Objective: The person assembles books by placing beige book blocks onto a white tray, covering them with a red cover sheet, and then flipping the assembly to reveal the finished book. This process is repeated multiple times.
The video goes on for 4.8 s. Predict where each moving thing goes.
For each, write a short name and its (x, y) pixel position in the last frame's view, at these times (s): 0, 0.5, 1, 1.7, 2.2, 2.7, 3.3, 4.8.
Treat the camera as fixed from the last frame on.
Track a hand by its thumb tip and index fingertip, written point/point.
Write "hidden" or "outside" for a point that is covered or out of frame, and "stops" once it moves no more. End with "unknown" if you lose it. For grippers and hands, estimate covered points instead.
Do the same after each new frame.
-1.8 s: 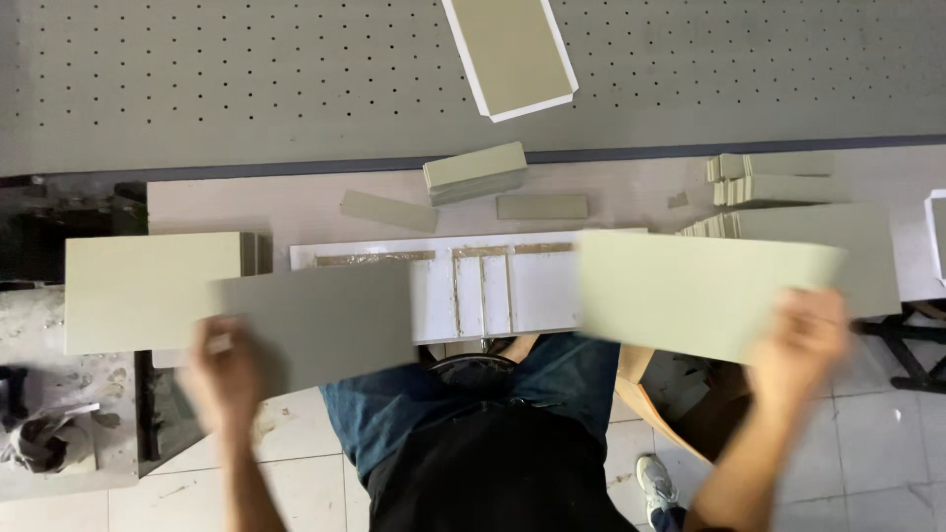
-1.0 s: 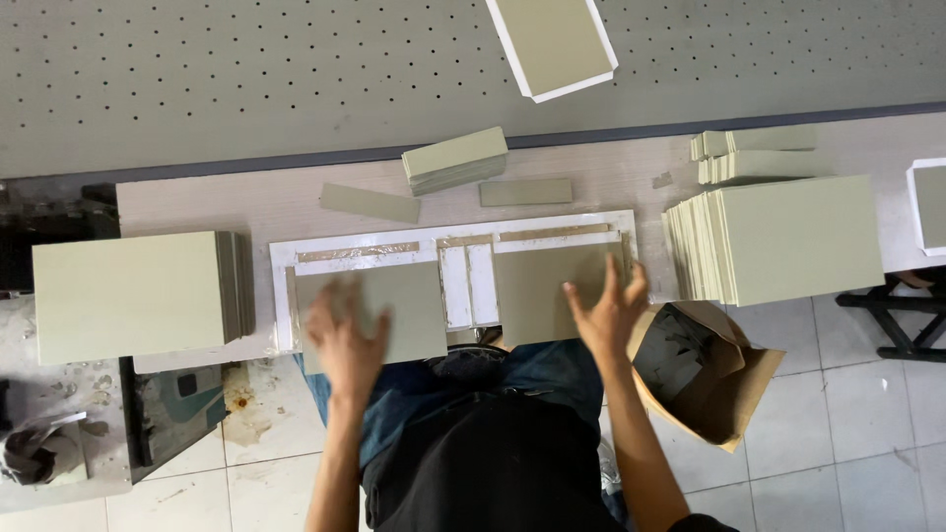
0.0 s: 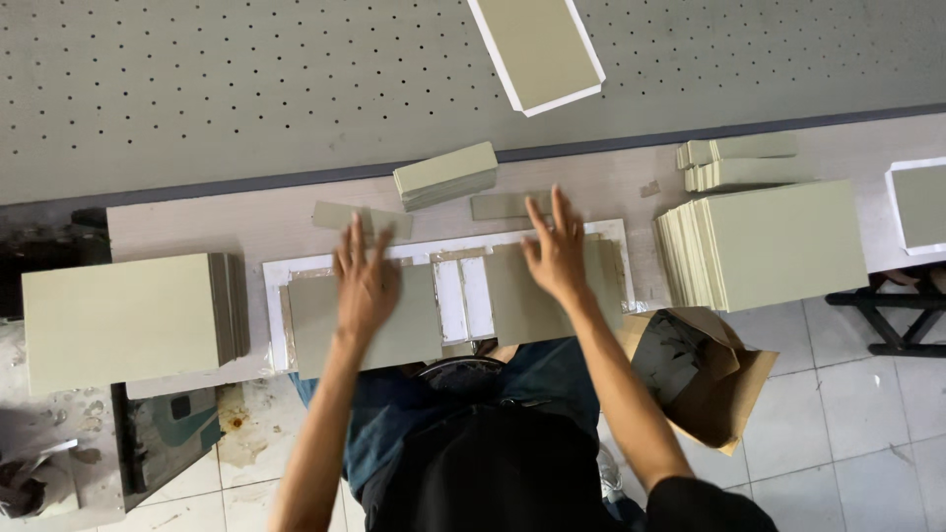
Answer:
narrow beige spine strip: (362, 220) (362, 214) (431, 305) (443, 313) (444, 309) (445, 332) (442, 307) (448, 320)
narrow beige spine strip: (517, 205) (517, 213) (520, 207) (522, 218) (511, 201) (455, 283) (503, 255) (474, 319)
left hand: (395, 260)/(392, 225) (360, 237)/(354, 218) (429, 290)/(428, 317) (446, 308)/(430, 326) (459, 293)/(433, 264) (472, 303)/(461, 278) (434, 288)/(445, 301) (461, 333)/(457, 293)
right hand: (520, 237)/(527, 200) (530, 228)/(530, 203) (534, 222)/(539, 198) (535, 219)/(535, 208) (526, 214)/(513, 209) (465, 313)/(460, 291) (503, 275)/(495, 280) (483, 326)/(471, 294)

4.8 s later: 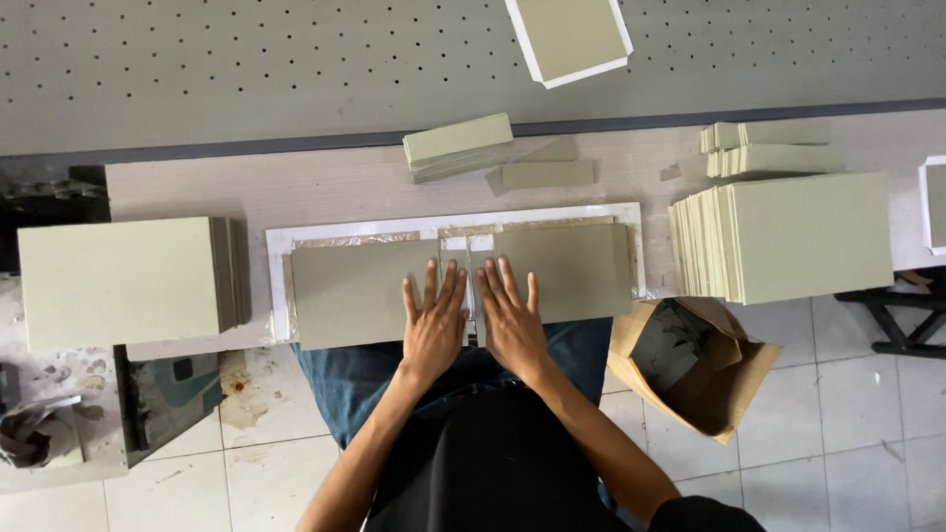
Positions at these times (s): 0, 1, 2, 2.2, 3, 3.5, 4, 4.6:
stack of beige spine strips: (458, 146) (454, 159) (451, 151) (533, 159) (542, 172) stops
left hand: (467, 312)/(465, 271) (414, 292)/(410, 265) (395, 286)/(387, 262) (394, 285)/(385, 258) (397, 199)/(390, 161) (403, 197)/(400, 142) (507, 215)/(510, 183) (413, 273)/(398, 233)
right hand: (490, 306)/(480, 274) (468, 183)/(444, 138) (468, 173)/(460, 135) (541, 185)/(538, 148) (550, 196)/(541, 158) (537, 196)/(535, 156) (539, 204)/(540, 170) (519, 266)/(541, 224)

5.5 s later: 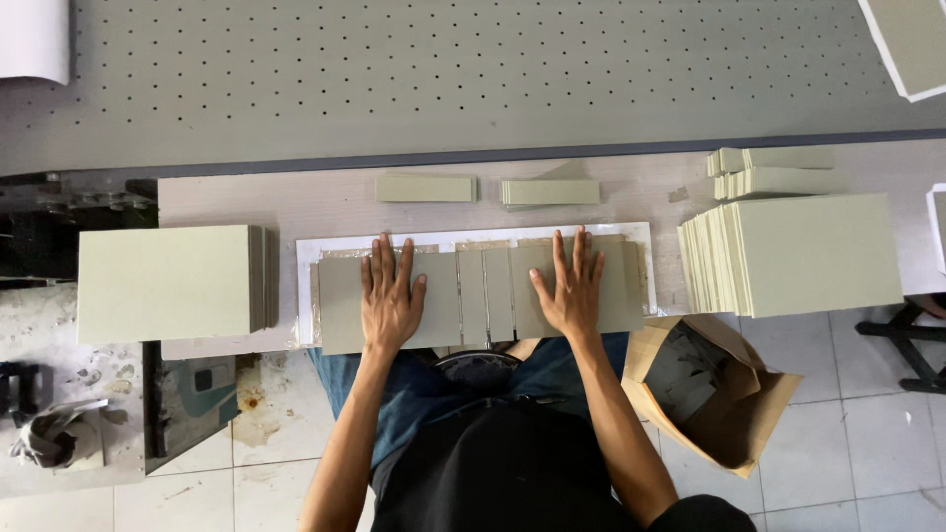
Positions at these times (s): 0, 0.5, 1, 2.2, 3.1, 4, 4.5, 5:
red cover sheet with white back: (30, 38) (30, 38) (30, 38) (30, 38) (30, 38) (275, 111) (493, 272) (419, 268)
left hand: (425, 278)/(408, 240) (425, 279)/(407, 241) (424, 278)/(406, 241) (426, 279)/(402, 240) (388, 111)/(361, 68) (453, 202)/(415, 156) (350, 206)/(362, 154) (288, 221)/(244, 225)
right hand: (530, 272)/(556, 232) (530, 272)/(553, 232) (530, 273)/(556, 232) (530, 272)/(558, 231) (533, 274)/(563, 234) (469, 174)/(451, 124) (688, 355)/(711, 320) (878, 301)/(904, 306)

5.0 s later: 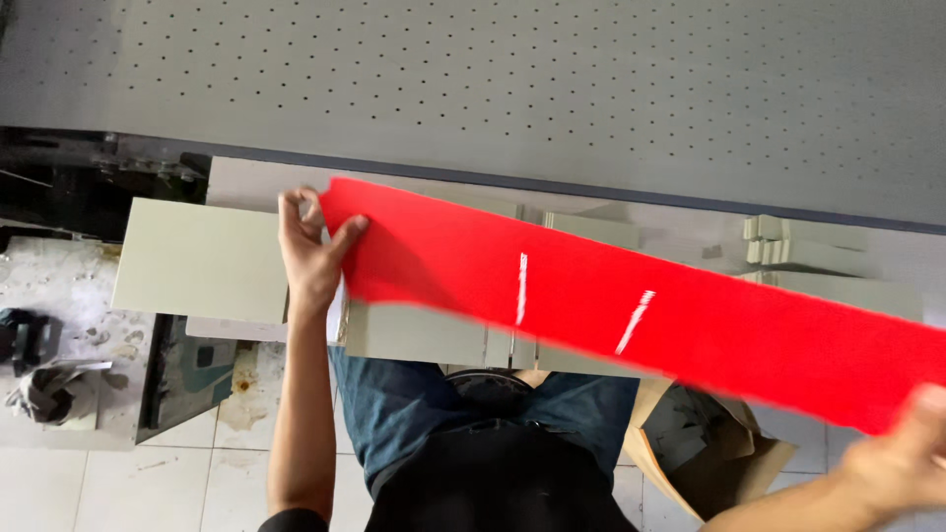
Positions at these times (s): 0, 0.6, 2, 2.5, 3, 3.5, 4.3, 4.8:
red cover sheet with white back: (591, 303) (526, 327) (527, 310) (538, 306) (540, 310) (543, 307) (535, 314) (541, 318)
left hand: (361, 215)/(320, 212) (359, 291)/(369, 269) (365, 282)/(367, 259) (358, 282)/(359, 261) (359, 282)/(360, 259) (521, 323)/(520, 282) (504, 296)/(514, 267) (477, 289)/(487, 260)
right hand: (930, 389)/outside (710, 337)/(738, 340) (681, 321)/(690, 314) (674, 314)/(670, 295) (669, 313)/(667, 294) (529, 314)/(552, 277) (503, 315)/(522, 276) (489, 315)/(500, 267)

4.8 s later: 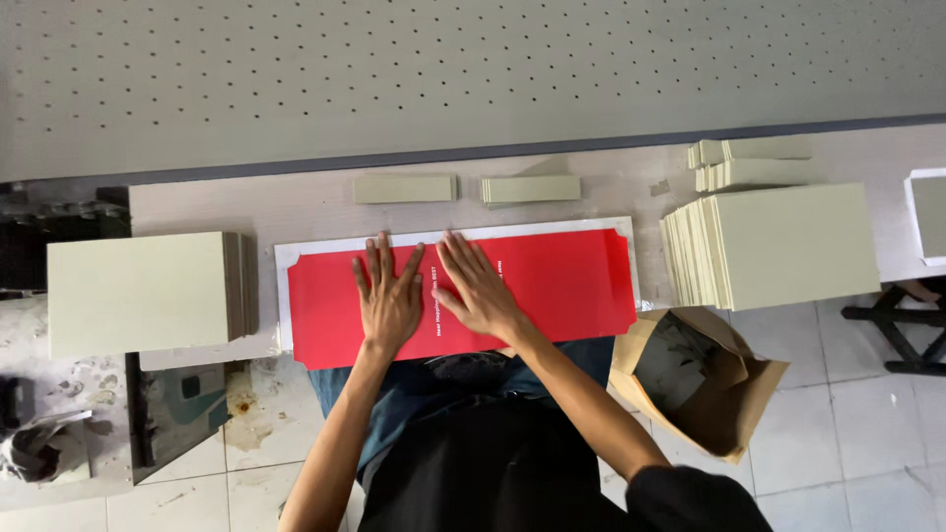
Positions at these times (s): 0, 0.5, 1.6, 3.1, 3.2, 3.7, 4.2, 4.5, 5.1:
red cover sheet with white back: (466, 297) (463, 295) hidden (526, 85) stops
left hand: (420, 278)/(423, 246) (420, 356)/(408, 285) unknown
right hand: (434, 301)/(436, 251) (516, 366)/(510, 324) (537, 66)/(541, 59) (598, 299)/(631, 286) (591, 301)/(628, 284) (516, 303)/(535, 266) (512, 294)/(529, 255) (520, 267)/(542, 222) (541, 209)/(542, 179)

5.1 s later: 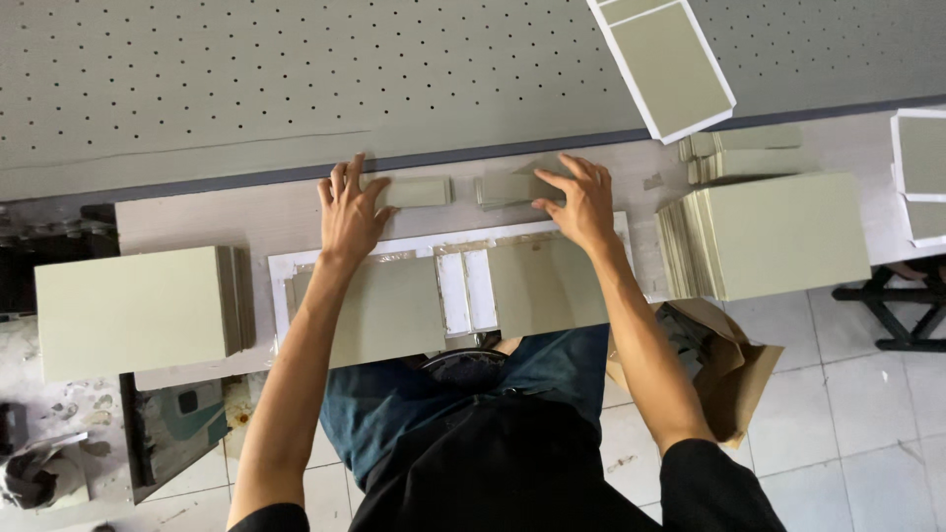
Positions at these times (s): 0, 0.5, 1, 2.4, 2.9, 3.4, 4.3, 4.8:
narrow beige spine strip: (401, 189) (417, 201) (454, 304) stops
narrow beige spine strip: (526, 183) (493, 275) (481, 306) (479, 296) stops
narrow beige spine strip: hidden hidden (403, 209) (403, 209) (403, 209) (398, 202) (395, 186) (397, 187)
left hand: (392, 212)/(387, 186) (406, 219)/(408, 235) (447, 309)/(439, 320) (432, 287)/(412, 249) (427, 280)/(387, 240) (389, 228)/(351, 211) (355, 183)/(351, 183) (352, 219)/(348, 200)
right hand: (537, 206)/(537, 175) (505, 282)/(504, 265) (480, 312)/(491, 283) (508, 271)/(520, 234) stops

